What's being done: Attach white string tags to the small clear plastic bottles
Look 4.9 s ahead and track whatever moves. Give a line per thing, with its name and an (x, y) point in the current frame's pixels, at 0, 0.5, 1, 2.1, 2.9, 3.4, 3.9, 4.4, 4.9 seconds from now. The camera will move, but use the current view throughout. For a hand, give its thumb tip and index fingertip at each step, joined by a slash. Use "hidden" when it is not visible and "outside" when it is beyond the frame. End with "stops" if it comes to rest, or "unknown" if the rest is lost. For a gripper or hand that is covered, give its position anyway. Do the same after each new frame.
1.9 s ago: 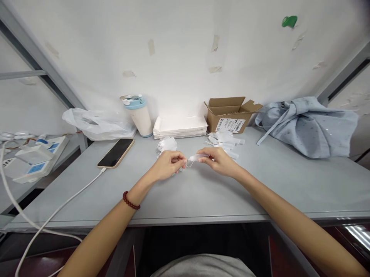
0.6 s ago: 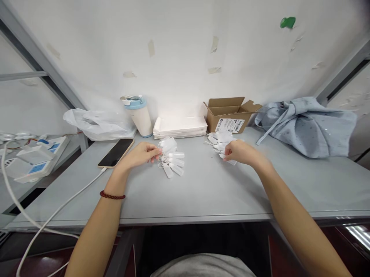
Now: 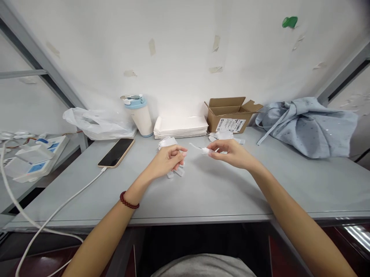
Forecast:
small clear plastic bottle with white string: (209, 152) (206, 154) (203, 156) (200, 161) (201, 158) (200, 161) stops
left hand: (188, 154)/(187, 153) (188, 152)/(188, 152) (192, 159)/(190, 163) (191, 164)/(192, 168) (192, 161)/(191, 160) (192, 162)/(192, 166) (194, 164)/(193, 168) (190, 155)/(189, 165) (194, 163)/(191, 170)
right hand: (209, 154)/(206, 154) (205, 154)/(202, 156) (204, 154)/(201, 159) (199, 160)/(197, 165) (199, 157)/(198, 161) (199, 159)/(197, 164) (197, 162)/(196, 165) (197, 158)/(196, 163) (195, 161)/(195, 166)

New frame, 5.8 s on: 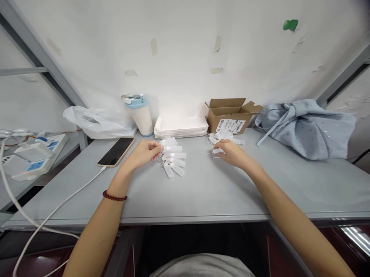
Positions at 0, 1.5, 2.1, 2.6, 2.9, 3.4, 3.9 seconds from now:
small clear plastic bottle with white string: (219, 152) (202, 157) (202, 157) (201, 157) (202, 159) (201, 161) (203, 155)
left hand: (165, 148)/(161, 155) (189, 156)/(189, 164) (190, 157)/(190, 165) (189, 157)/(190, 165) (189, 159)/(191, 165) (188, 161)/(190, 169) (187, 156)/(190, 154)
right hand: (222, 152)/(213, 150) (199, 159)/(194, 158) (198, 159)/(194, 159) (199, 159)/(193, 159) (198, 160)/(192, 161) (197, 162)/(190, 163) (199, 157)/(194, 155)

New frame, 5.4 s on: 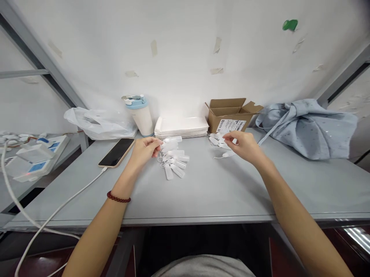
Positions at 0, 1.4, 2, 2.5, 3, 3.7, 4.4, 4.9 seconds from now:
small clear plastic bottle with white string: (228, 154) (211, 156) (208, 160) (207, 160) (207, 162) (206, 163) (202, 155) (201, 157)
left hand: (163, 142)/(162, 146) (189, 155)/(189, 154) (191, 156)/(189, 163) (194, 161)/(193, 167) (194, 161)/(193, 167) (194, 164)/(192, 171) (189, 155)/(187, 164) (192, 157)/(190, 166)
right hand: (228, 141)/(222, 142) (209, 159)/(205, 158) (204, 164)/(201, 162) (203, 164)/(201, 162) (202, 166)/(200, 164) (201, 167)/(197, 165) (202, 157)/(198, 157) (201, 158)/(198, 158)

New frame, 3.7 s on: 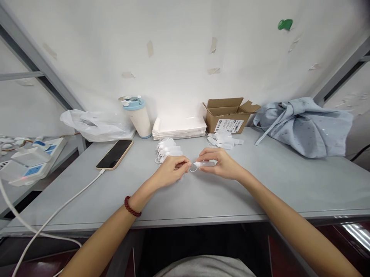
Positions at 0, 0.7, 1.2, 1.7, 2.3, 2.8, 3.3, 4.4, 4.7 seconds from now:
small clear plastic bottle with white string: (203, 164) (200, 155) (199, 157) (199, 159) (199, 158) (191, 148) (192, 153) (191, 160) (190, 160)
left hand: (192, 164)/(191, 171) (187, 156)/(185, 164) (190, 157)/(188, 166) (190, 159)/(189, 167) (189, 158)/(188, 167) (181, 150)/(180, 157) (183, 155)/(182, 161) (192, 167)/(182, 174) (190, 164)/(181, 173)
right hand: (199, 168)/(195, 166) (200, 158)/(196, 157) (199, 159)/(196, 158) (198, 161)/(195, 161) (197, 161)/(194, 160) (200, 156)/(198, 151) (216, 148)/(213, 143) (224, 149)/(220, 143) (224, 152)/(220, 148)

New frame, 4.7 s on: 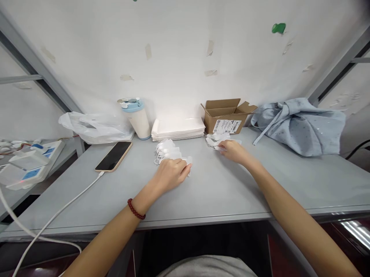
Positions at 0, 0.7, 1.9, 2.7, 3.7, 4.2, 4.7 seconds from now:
small clear plastic bottle with white string: (221, 147) (217, 151) (205, 157) (204, 157) (201, 159) stops
left hand: (190, 164)/(181, 174) (188, 162)/(183, 168) (189, 163)/(191, 163) (189, 163)/(192, 164) (190, 165)/(189, 166) (189, 164)/(189, 168) (189, 166)/(190, 170)
right hand: (222, 152)/(219, 148) (215, 140)/(215, 146) (205, 152)/(205, 161) (204, 152)/(204, 160) (199, 155)/(199, 163) stops

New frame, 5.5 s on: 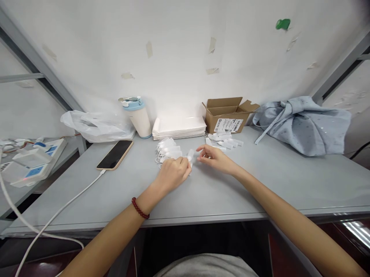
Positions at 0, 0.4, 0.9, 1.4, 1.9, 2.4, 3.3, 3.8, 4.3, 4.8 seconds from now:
small clear plastic bottle with white string: hidden hidden hidden hidden (218, 149) (210, 150) (207, 157) (205, 160) stops
left hand: (188, 163)/(183, 168) (191, 166)/(185, 171) (193, 167)/(186, 172) (192, 164)/(185, 173) (192, 162)/(183, 173) (187, 159)/(186, 157) (191, 163)/(191, 163) (193, 164)/(194, 166) (193, 164)/(195, 166) (193, 166)/(195, 170)
right hand: (198, 158)/(196, 152) (197, 162)/(192, 158) (197, 162)/(192, 159) (205, 152)/(199, 151) (216, 152)/(214, 149) (207, 151)/(204, 154) (206, 153)/(210, 162) (204, 156)/(207, 166) (204, 156)/(205, 165) (202, 159)/(203, 168)

